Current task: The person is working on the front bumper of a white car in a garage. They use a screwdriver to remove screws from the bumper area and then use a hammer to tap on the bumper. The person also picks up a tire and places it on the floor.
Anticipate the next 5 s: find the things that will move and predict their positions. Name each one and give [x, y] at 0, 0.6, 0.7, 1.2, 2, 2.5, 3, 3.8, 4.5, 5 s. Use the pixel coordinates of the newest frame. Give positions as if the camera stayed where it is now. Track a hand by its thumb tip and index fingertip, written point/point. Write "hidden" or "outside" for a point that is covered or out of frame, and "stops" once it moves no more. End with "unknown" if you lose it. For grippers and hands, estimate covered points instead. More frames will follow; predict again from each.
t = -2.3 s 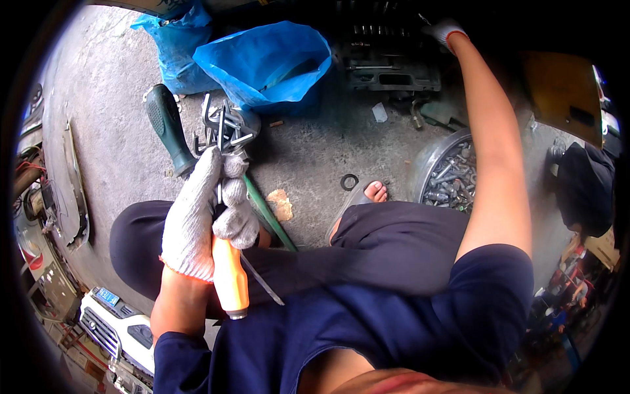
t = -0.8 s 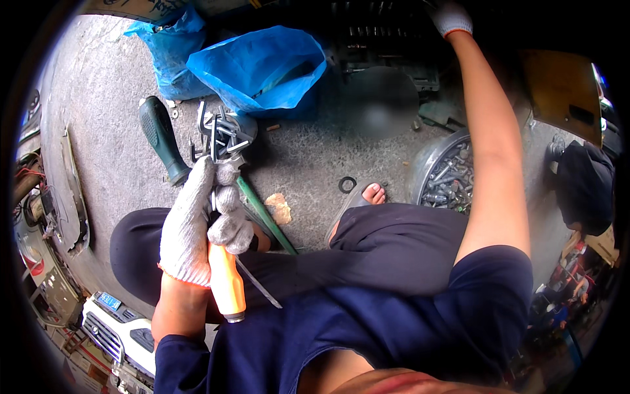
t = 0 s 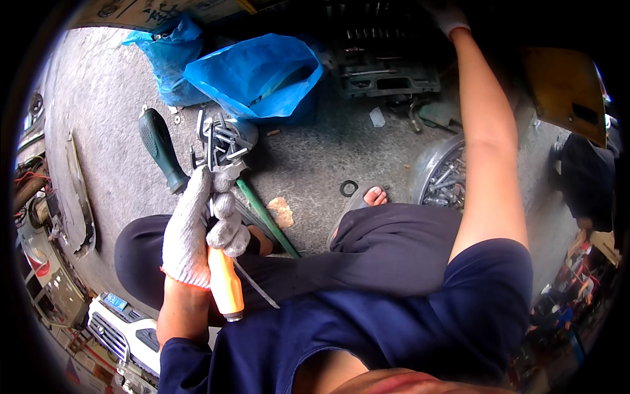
orange and green screwdrivers: [209, 219] [208, 217] [208, 220] [209, 226] [210, 229] [203, 231] [203, 230] [204, 230] [96, 246] hidden
dark green socket set case: [388, 60] [388, 60] [388, 60] [388, 60] [385, 60] [389, 59] [389, 57] [396, 61] [404, 106] [404, 106]
left hand: [195, 173]/[225, 175] [196, 169]/[220, 176] [196, 170]/[222, 178] [197, 176]/[224, 185] [201, 178]/[227, 190] [191, 182]/[220, 189] [195, 180]/[221, 191] [197, 181]/[224, 196] [206, 128]/[251, 197] unknown
right hand: [421, 3]/outside [427, 4]/outside [415, 21]/[425, 6] [392, 50]/[395, 39] outside [405, 12]/[412, 5] [416, 37]/[412, 23] [420, 38]/[416, 23] [243, 289]/[275, 236] unknown

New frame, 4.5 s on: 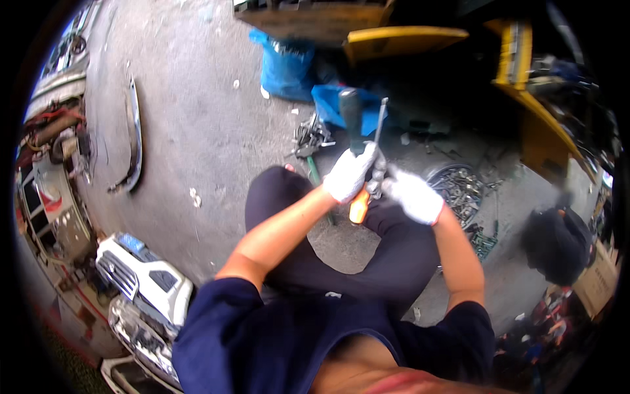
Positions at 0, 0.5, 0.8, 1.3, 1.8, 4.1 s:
orange and green screwdrivers: [364, 169] outside [552, 339] hidden hidden hidden
left hand: [377, 150]/[381, 169] [482, 366]/[494, 358] unknown
right hand: [382, 188]/[378, 182] outside/[480, 389] [532, 324]/[537, 306] [610, 157]/[609, 152] unknown

